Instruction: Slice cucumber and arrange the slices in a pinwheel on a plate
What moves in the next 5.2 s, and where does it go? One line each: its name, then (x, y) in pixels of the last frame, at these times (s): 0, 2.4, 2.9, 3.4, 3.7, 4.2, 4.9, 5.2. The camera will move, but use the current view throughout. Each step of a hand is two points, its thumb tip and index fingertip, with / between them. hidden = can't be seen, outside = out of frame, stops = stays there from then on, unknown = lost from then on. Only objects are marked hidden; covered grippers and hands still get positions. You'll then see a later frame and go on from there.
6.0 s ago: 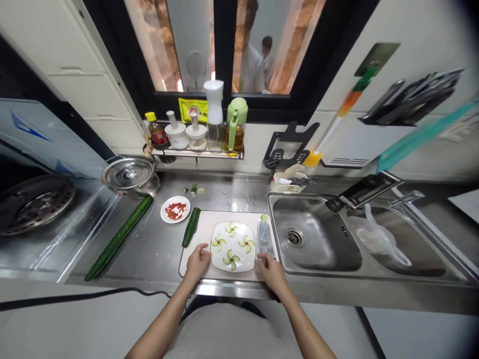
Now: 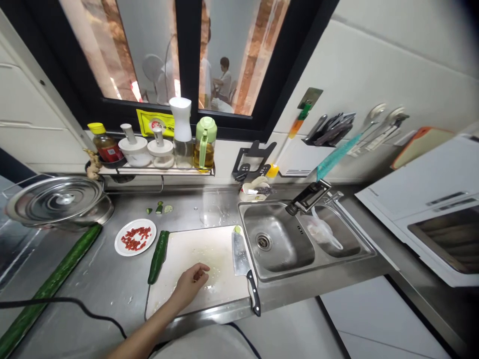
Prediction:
empty white square plate: hidden (380, 346) (301, 261) (254, 231) (222, 215) (213, 211) stops
left hand: (208, 274)/(208, 272) (202, 279)/(201, 274) (198, 282)/(197, 279) (195, 284)/(194, 281) (194, 287)/(192, 285) (188, 291)/(186, 291) stops

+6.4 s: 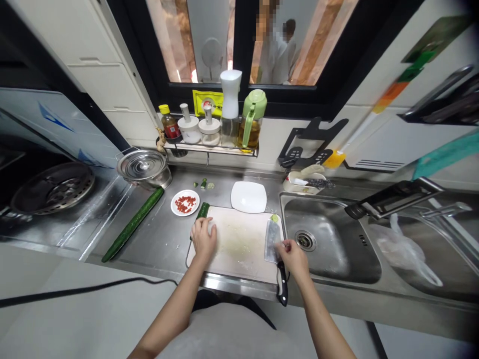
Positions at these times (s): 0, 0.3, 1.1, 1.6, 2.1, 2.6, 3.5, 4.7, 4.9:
short cut cucumber: (201, 216) (201, 217) (222, 243) (220, 243) (221, 250) stops
black-handled kitchen knife: (275, 253) (274, 253) (272, 255) (267, 247) (262, 244) (256, 243) (240, 249) stops
left hand: (214, 226)/(212, 220) (206, 223)/(200, 212) (220, 252)/(225, 237) (230, 249)/(232, 234) (229, 254)/(234, 242) stops
right hand: (279, 242)/(283, 243) (277, 259)/(282, 253) (273, 263)/(274, 257) (274, 263)/(271, 255) (269, 255)/(268, 255) (262, 254)/(263, 256) (256, 269)/(249, 266) stops

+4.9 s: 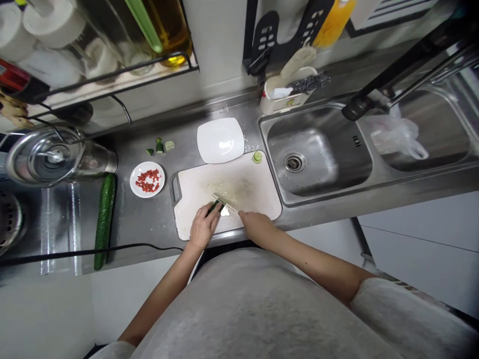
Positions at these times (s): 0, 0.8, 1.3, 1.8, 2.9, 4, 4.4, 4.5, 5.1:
short cut cucumber: (210, 211) (212, 209) (212, 209) (211, 211) (206, 225) (211, 212) stops
black-handled kitchen knife: (231, 205) (231, 205) (230, 203) (230, 204) (241, 210) (248, 199) (233, 205) (233, 206) (228, 204)
thin cucumber slice: hidden hidden hidden hidden (209, 190) (200, 179) stops
left hand: (218, 215)/(221, 203) (218, 214)/(221, 202) (218, 214)/(221, 202) (218, 215)/(219, 202) (207, 192)/(209, 190) (215, 212)/(218, 203) stops
right hand: (250, 222)/(242, 218) (249, 219)/(241, 217) (247, 217)/(239, 215) (246, 216)/(240, 211) (256, 211)/(245, 203) (256, 210)/(257, 213) (250, 221)/(247, 218) (251, 224)/(246, 219) (246, 220)/(241, 218)

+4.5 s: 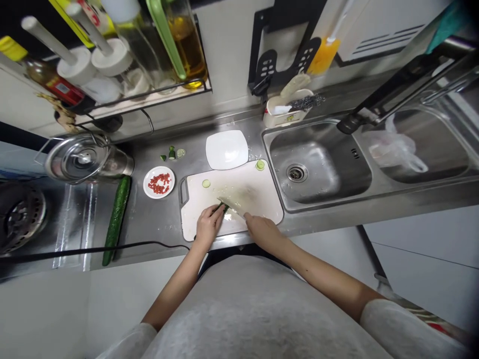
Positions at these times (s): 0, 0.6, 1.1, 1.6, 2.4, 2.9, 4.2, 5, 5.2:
short cut cucumber: (216, 212) (215, 213) (216, 213) (216, 212) (216, 213) (216, 214) (207, 205) stops
black-handled kitchen knife: (237, 208) (232, 207) (232, 208) (233, 206) (232, 205) (234, 208) (250, 212) (258, 202) (259, 200)
left hand: (221, 214)/(225, 205) (220, 212)/(224, 206) (220, 213)/(224, 207) (221, 212)/(225, 207) (221, 212)/(225, 206) (221, 213)/(224, 206) (208, 189)/(208, 187) (206, 185)/(205, 183) (210, 198)/(207, 194)
right hand: (253, 226)/(248, 222) (249, 222)/(243, 220) (251, 223)/(243, 221) (250, 220)/(243, 219) (249, 220)/(241, 218) (250, 217)/(244, 215) (265, 218)/(259, 210) (268, 214)/(265, 212) (266, 211)/(265, 214)

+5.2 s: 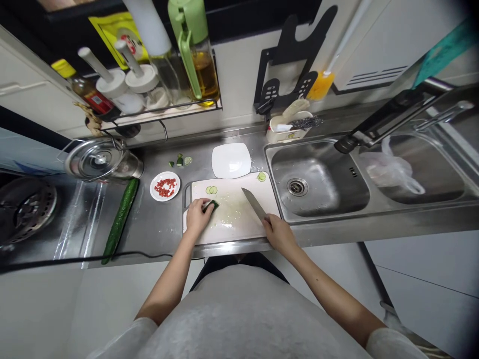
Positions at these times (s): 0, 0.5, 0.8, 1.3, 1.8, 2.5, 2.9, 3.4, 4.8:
short cut cucumber: (207, 210) (213, 220) stops
black-handled kitchen knife: (258, 209) (246, 213) (238, 216) (235, 216) (232, 218) (233, 218) (234, 216) (234, 215) (246, 214)
left hand: (212, 205)/(209, 200) (217, 223)/(217, 211) (220, 224)/(221, 212) (219, 222)/(222, 212) (219, 222)/(221, 213) (220, 222)/(222, 213) (220, 222)/(222, 212) (220, 222)/(222, 212) (214, 218)/(212, 206)
right hand: (265, 220)/(264, 223) (255, 225)/(255, 225) (248, 230)/(248, 229) (248, 233)/(244, 230) (246, 234)/(240, 231) (249, 236)/(241, 232) (249, 237)/(242, 232) (246, 235)/(241, 229) (259, 219)/(252, 208)

